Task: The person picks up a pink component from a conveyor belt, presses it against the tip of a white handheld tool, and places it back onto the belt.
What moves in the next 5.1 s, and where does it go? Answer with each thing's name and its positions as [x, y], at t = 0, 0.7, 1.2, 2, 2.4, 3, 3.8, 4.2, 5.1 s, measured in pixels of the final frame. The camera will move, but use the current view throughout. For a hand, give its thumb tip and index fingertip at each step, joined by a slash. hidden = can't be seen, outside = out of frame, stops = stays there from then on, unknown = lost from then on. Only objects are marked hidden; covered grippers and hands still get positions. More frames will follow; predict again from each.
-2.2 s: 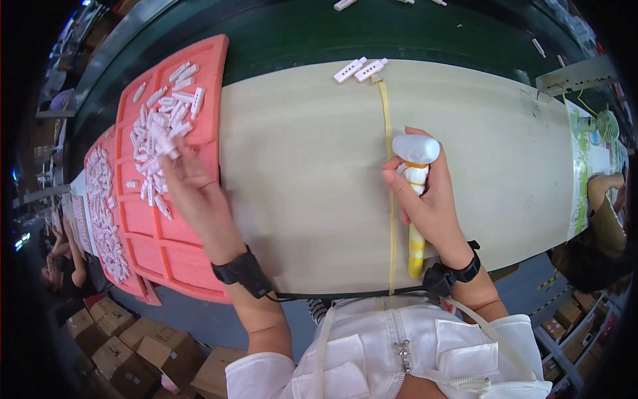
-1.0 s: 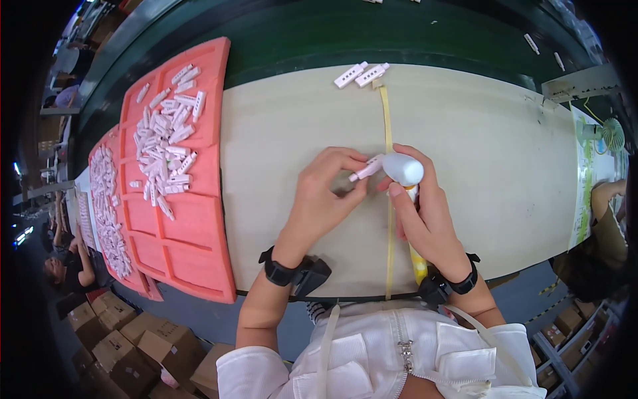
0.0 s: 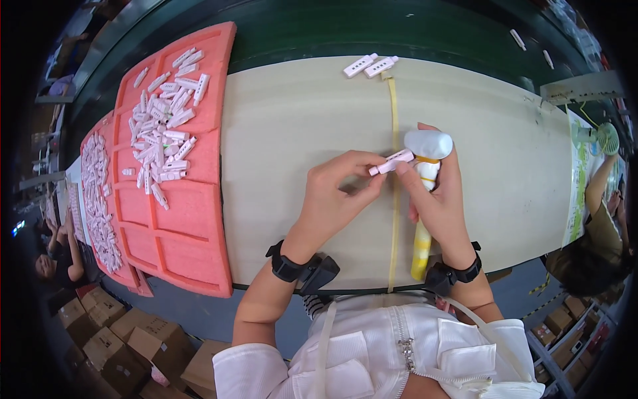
white mallet with yellow handle: [426, 185] [430, 183] [423, 188] [416, 187] [412, 189] [411, 193] [410, 195] [407, 195] [422, 184]
pink plastic component: outside outside outside outside [332, 6] [335, 101] stops
pink plastic component: outside outside outside outside outside [345, 52] [380, 158] [384, 158] [399, 164]
left hand: [380, 180]/[382, 162] [392, 189]/[395, 169] unknown
right hand: [408, 163]/[424, 129] [406, 169]/[427, 126] [401, 175]/[420, 130] [394, 177]/[410, 134] [390, 182]/[406, 138] [386, 185]/[400, 140] [393, 181]/[395, 148] [391, 173]/[396, 136] [397, 167]/[417, 128]

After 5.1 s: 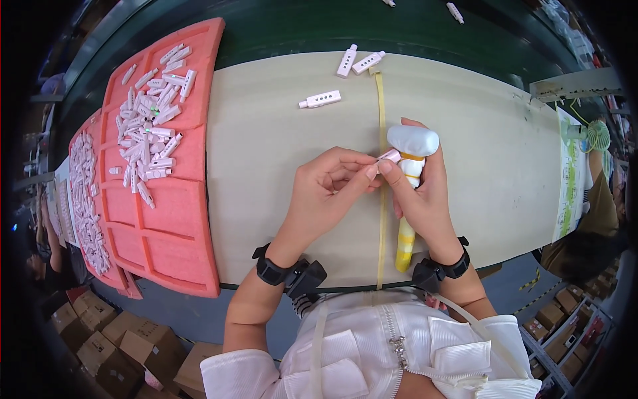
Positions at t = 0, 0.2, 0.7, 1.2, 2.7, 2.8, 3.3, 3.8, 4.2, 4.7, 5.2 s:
white mallet with yellow handle: [410, 180] [414, 179] [409, 181] [392, 192] [407, 180] [408, 180] [404, 182] [403, 184] [398, 189] [415, 177] [416, 179]
pink plastic component: [320, 100] [320, 100] [325, 96] [361, 155] [327, 124] [168, 108] hidden hidden hidden hidden hidden
pink plastic component: [387, 160] [226, 99] hidden hidden hidden hidden hidden hidden hidden hidden hidden
pink plastic component: [389, 2] [389, 2] [389, 2] [389, 2] [389, 2] [389, 2] outside [362, 142] [367, 151] [379, 158] [389, 160]
left hand: [365, 169]/[368, 159] [220, 131]/[227, 117] [305, 115]/[307, 96] [353, 167]/[354, 153] [291, 145]/[295, 134] [177, 129]/[189, 114] [282, 2]/outside [351, 152]/[347, 137] [357, 165]/[356, 152] [370, 170]/[368, 154] [375, 176]/[378, 156]
right hand: [385, 163]/[404, 123] [389, 163]/[405, 124] [384, 167]/[400, 126] [376, 177]/[376, 142] [382, 167]/[398, 127] [382, 166]/[399, 126] [379, 169]/[395, 130] [383, 172]/[388, 133] [380, 173]/[382, 135] [395, 152]/[407, 121] [389, 162]/[408, 126]

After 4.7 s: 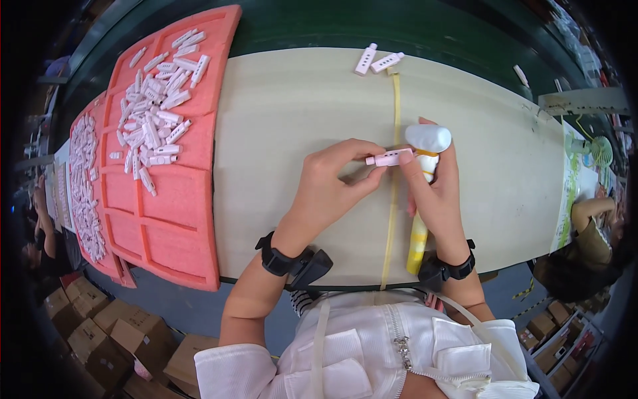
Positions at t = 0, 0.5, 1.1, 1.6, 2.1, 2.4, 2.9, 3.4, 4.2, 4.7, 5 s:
white mallet with yellow handle: [425, 179] [427, 181] [429, 179] [419, 179] [420, 185] [403, 187] [414, 183] [421, 181] [416, 181] [413, 182] [411, 189]
pink plastic component: [389, 158] [401, 160] [242, 63] hidden hidden hidden hidden hidden hidden hidden hidden
pink plastic component: outside outside outside outside [353, 111] [374, 146] [381, 151] [397, 156] hidden hidden hidden
pink plastic component: [366, 59] [366, 59] [366, 59] [366, 59] [366, 59] [366, 59] [366, 59] [366, 59] [366, 59] [338, 86] [361, 146]
left hand: [380, 169]/[379, 153] [386, 175]/[390, 155] [240, 110]/[239, 96] outside [343, 122]/[339, 107] [366, 159]/[363, 149] [371, 162]/[371, 148] [383, 165]/[387, 151] [286, 68]/[281, 57] [345, 76]/[332, 66] [349, 153]/[354, 135]
right hand: [407, 153]/[420, 123] [401, 162]/[421, 128] [406, 159]/[423, 123] [397, 162]/[412, 126] [404, 169]/[411, 131] [392, 172]/[390, 139] [398, 161]/[407, 128] [401, 161]/[417, 124] [394, 166]/[411, 128] [390, 169]/[408, 130] [391, 176]/[399, 136]

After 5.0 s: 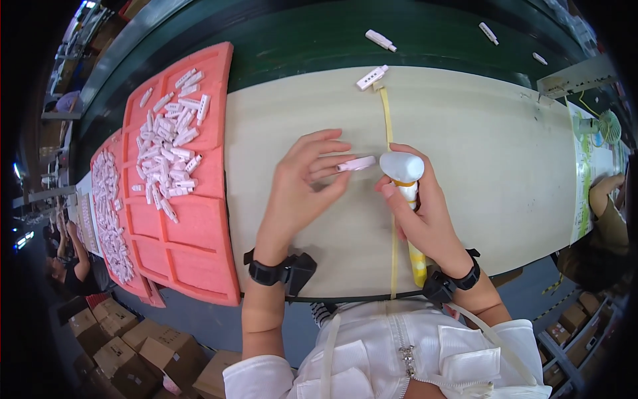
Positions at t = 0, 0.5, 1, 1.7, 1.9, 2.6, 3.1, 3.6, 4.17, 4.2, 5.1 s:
white mallet with yellow handle: [408, 199] [399, 206] [421, 191] [412, 192] [414, 191] [414, 193] [398, 202] [411, 196] [416, 191] [417, 191] [407, 191]
pink plastic component: [356, 164] [373, 171] [379, 167] [380, 178] [187, 130] hidden hidden hidden hidden hidden hidden
pink plastic component: [380, 40] [380, 40] [380, 40] [380, 40] [380, 40] [329, 51] [372, 168] [380, 167] [395, 172] [396, 171] hidden
pink plastic component: [488, 33] [488, 33] [488, 33] [488, 33] [488, 33] [488, 33] [488, 33] [488, 33] [488, 33] [488, 33] [319, 18]
left hand: [346, 171]/[348, 154] [366, 182]/[365, 169] [369, 183]/[368, 168] [359, 182]/[361, 171] [199, 143]/[208, 132] [325, 64]/[316, 59] [361, 180]/[359, 168] [366, 182]/[364, 169] [378, 187]/[377, 176] [377, 188]/[377, 177] [338, 21]/[310, 20]
right hand: [387, 189]/[392, 149] [385, 194]/[385, 158] [400, 171]/[409, 139] [386, 179]/[405, 135] [387, 182]/[404, 138] [390, 182]/[404, 140] [387, 189]/[384, 154] [391, 177]/[399, 141] [389, 177]/[410, 136] [390, 178]/[409, 136] [387, 180]/[403, 138]

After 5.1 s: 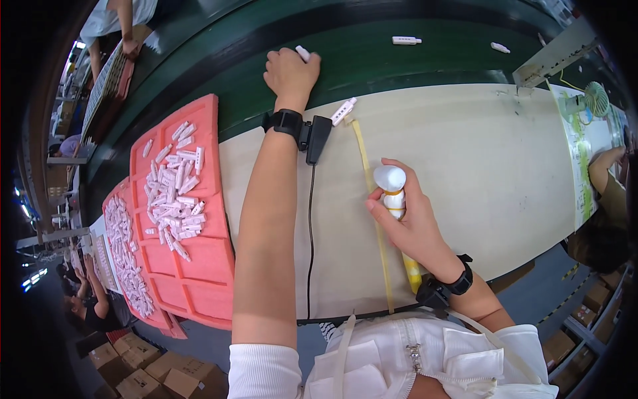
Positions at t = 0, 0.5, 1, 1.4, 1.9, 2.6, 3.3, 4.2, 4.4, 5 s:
white mallet with yellow handle: [396, 209] [394, 215] [374, 222] [406, 207] [406, 207] [404, 208] [402, 208] [398, 218] [388, 218] [403, 208]
pink plastic component: [303, 53] [355, 191] [352, 200] [371, 196] [375, 200] hidden hidden hidden hidden hidden
pink plastic component: [406, 41] [406, 41] [406, 41] [406, 41] [406, 41] [406, 41] [322, 67] [361, 194] [352, 200] [364, 201]
left hand: [321, 53]/[296, 56] [354, 201]/[348, 188] [358, 206]/[354, 196] [366, 209]/[362, 194] [371, 213]/[371, 195] [174, 194]/[176, 180] [317, 75]/[311, 66] [361, 202]/[359, 193] [361, 203]/[359, 194] [364, 206]/[367, 199]
right hand: [376, 202]/[388, 161] [380, 206]/[379, 171] [366, 213]/[365, 175] [384, 191]/[395, 156] [377, 197]/[393, 155] [381, 196]/[391, 158] [380, 200]/[391, 160] [379, 204]/[377, 169] [375, 203]/[374, 171] [377, 198]/[393, 155]

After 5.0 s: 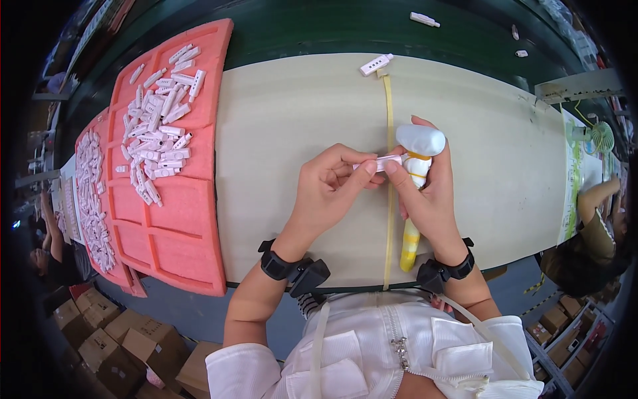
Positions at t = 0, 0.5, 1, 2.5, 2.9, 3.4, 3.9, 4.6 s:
white mallet with yellow handle: [416, 179] [415, 177] [410, 178] [418, 179] [413, 181] [415, 178] [410, 178] [397, 189]
pink plastic component: [376, 64] [376, 64] [380, 62] [377, 156] [387, 162] [145, 123] hidden hidden
pink plastic component: [381, 163] [237, 95] hidden hidden hidden hidden hidden hidden
pink plastic component: [425, 19] [425, 19] [425, 19] [425, 19] [425, 19] [425, 19] [399, 75] [365, 147]
left hand: [372, 170]/[375, 163] [226, 122]/[238, 114] [366, 58]/[352, 49] [363, 169]/[361, 153] [369, 170]/[368, 162] [159, 123]/[165, 111] [287, 21]/[299, 7] [361, 161]/[359, 149]
right hand: [390, 163]/[412, 121] [389, 164]/[409, 122] [389, 166]/[407, 123] [395, 161]/[411, 125] [387, 168]/[409, 124] [390, 166]/[411, 123] [387, 167]/[409, 122] [387, 173]/[386, 136]

